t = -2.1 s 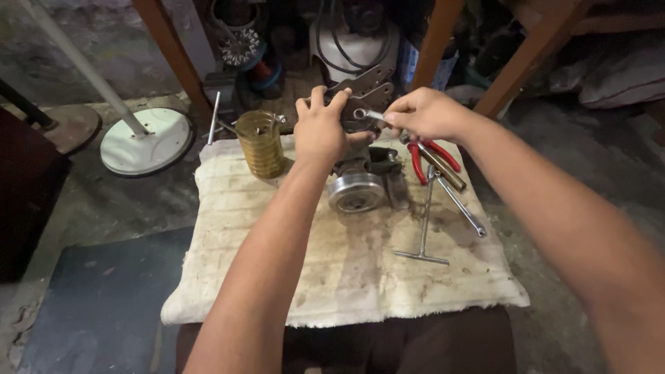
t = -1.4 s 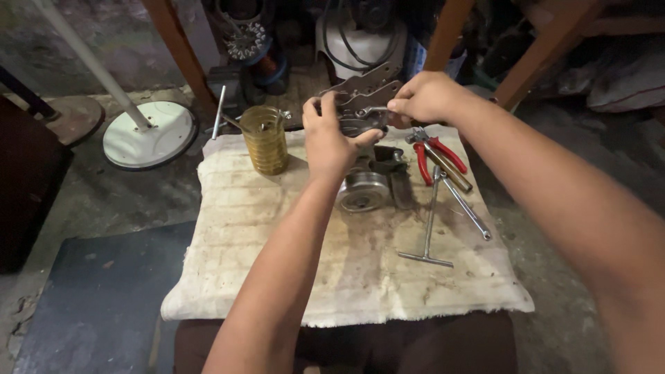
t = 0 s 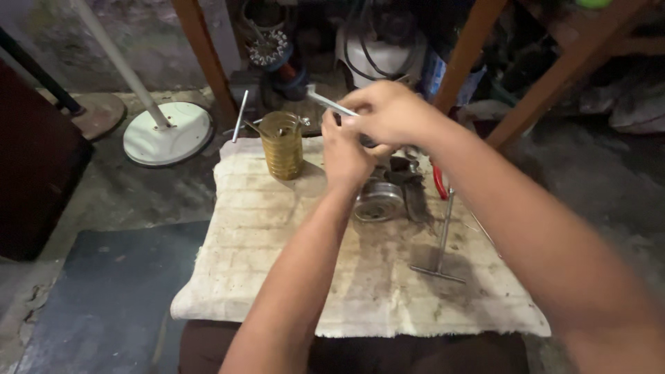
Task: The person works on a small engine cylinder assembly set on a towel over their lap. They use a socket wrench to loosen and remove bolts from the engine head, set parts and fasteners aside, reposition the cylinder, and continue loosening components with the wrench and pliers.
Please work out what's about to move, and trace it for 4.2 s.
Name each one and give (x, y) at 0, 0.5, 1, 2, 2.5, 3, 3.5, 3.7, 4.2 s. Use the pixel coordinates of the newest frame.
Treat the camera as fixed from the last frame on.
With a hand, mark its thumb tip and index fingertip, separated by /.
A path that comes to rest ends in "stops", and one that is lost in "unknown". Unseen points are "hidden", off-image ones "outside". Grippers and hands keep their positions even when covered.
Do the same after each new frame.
silver offset ring wrench: (339, 108) (295, 93) (291, 113) (314, 120) (308, 100) (407, 12) (420, 141) (427, 142) (417, 159)
small metal engine assembly with brackets: (378, 164) (386, 146) (385, 151) (385, 149) (383, 153) (384, 155) stops
left hand: (392, 144)/(355, 111) (388, 137)/(343, 104) (403, 142)/(355, 109) (388, 138)/(349, 113) (378, 132)/(349, 104) (398, 143)/(349, 102) (391, 144)/(352, 100) (393, 148)/(361, 100) (382, 149)/(376, 120)
right hand: (351, 125)/(339, 111) (282, 90)/(277, 84) (288, 115)/(290, 117) (309, 121)/(314, 116) (319, 62)/(314, 73) outside (386, 114)/(388, 130) (386, 111)/(389, 132) (382, 116)/(384, 138)

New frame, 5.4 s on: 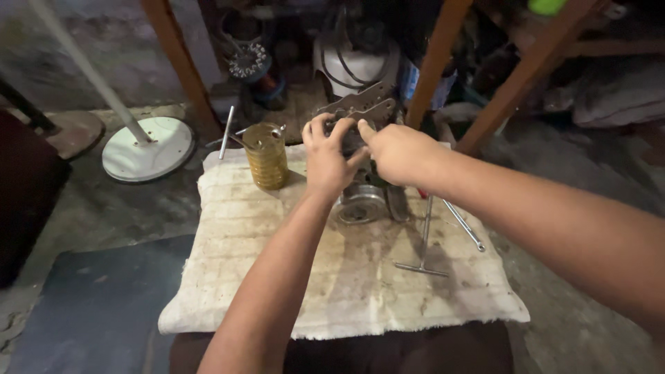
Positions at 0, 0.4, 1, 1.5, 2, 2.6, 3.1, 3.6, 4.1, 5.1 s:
silver offset ring wrench: (395, 161) (402, 158) (397, 127) (411, 109) (405, 126) (389, 164) (414, 112) (375, 163) (402, 111) (399, 128)
left hand: (365, 153)/(354, 122) (370, 150)/(295, 104) (359, 157)/(315, 109) (365, 156)/(313, 113) (370, 153)/(317, 101) (366, 152)/(315, 116) stops
right hand: (387, 159)/(365, 119) (398, 157)/(370, 121) (395, 135)/(379, 121) (388, 121)/(394, 116) (394, 119)/(392, 134) (372, 139)/(370, 154) (395, 98)/(399, 118) (363, 138)/(363, 156) (391, 106)/(406, 125) (393, 130)/(393, 142)

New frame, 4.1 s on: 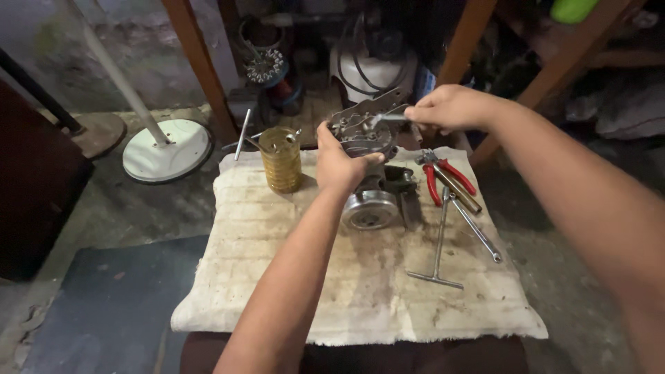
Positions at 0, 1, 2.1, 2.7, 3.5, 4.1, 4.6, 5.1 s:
silver offset ring wrench: (418, 118) (415, 136) (410, 109) (410, 111) (412, 116) (411, 124) (414, 143) (387, 163)
left hand: (381, 158)/(327, 120) (381, 159)/(327, 122) (372, 143)/(367, 132) (375, 133)/(365, 125) (368, 131)/(364, 128) (386, 158)/(343, 115) (384, 156)/(340, 116) (378, 156)/(350, 111)
right hand: (407, 113)/(422, 132) (408, 137)/(408, 149) (389, 113)/(395, 103) (391, 112)/(398, 104) (389, 113)/(394, 107) (393, 117)/(395, 108) (404, 140)/(404, 153) (376, 138)/(370, 147)

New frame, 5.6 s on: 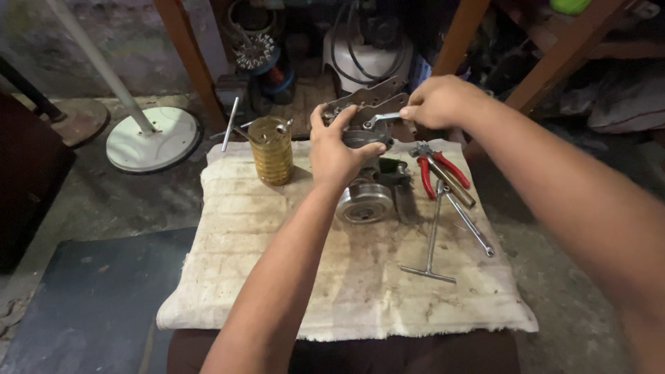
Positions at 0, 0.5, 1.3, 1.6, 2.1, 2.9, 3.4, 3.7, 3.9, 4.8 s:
silver offset ring wrench: (414, 112) (417, 151) (415, 112) (416, 152) (379, 162) (417, 114) (400, 161) (388, 160) (382, 158) (424, 104)
right hand: (405, 115)/(412, 118) (396, 132)/(395, 146) (403, 112)/(408, 125) (397, 134)/(398, 147) (372, 136)/(365, 143) (408, 110)/(407, 125) (387, 137)/(385, 154) (378, 136)/(374, 150) (374, 132)/(364, 141) (396, 109)/(409, 108)

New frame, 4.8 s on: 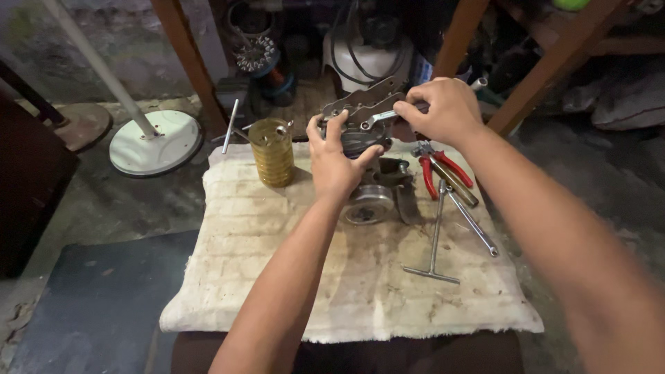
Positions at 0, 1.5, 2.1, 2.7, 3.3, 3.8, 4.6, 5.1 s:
silver offset ring wrench: (424, 105) hidden hidden (456, 209) stops
left hand: (380, 151)/(343, 113) (376, 150)/(345, 111) (376, 140)/(314, 106) (368, 134)/(317, 104) (370, 147)/(319, 104) (379, 150)/(321, 108) (368, 149)/(319, 107) (371, 141)/(318, 104)
right hand: (396, 109)/(409, 109) (369, 126)/(375, 125) (360, 127)/(372, 125) (358, 120)/(364, 122) (362, 118)/(362, 116) (371, 121)/(361, 121) (359, 124)/(364, 123) (358, 126)/(374, 128)

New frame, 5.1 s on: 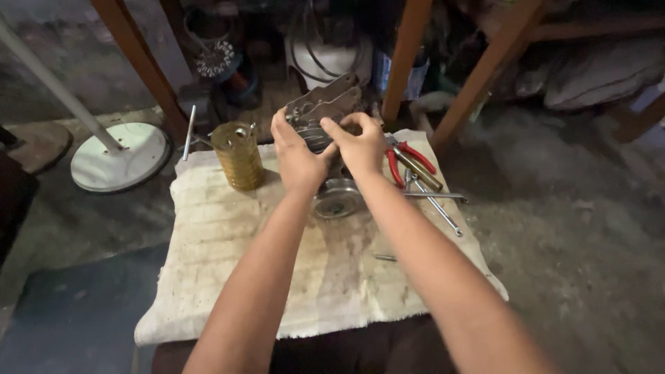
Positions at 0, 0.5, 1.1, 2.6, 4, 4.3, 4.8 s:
left hand: (338, 138)/(282, 105) (340, 147)/(287, 113) (321, 151)/(262, 87) (324, 158)/(295, 135) (326, 172)/(325, 156) (325, 173)/(324, 153) (330, 193)/(324, 147)
right hand: (324, 124)/(341, 124) (334, 120)/(334, 116) (330, 125)/(331, 122) (357, 149)/(381, 140) (362, 162)/(373, 146) (347, 177)/(354, 181) (341, 183)/(349, 182)

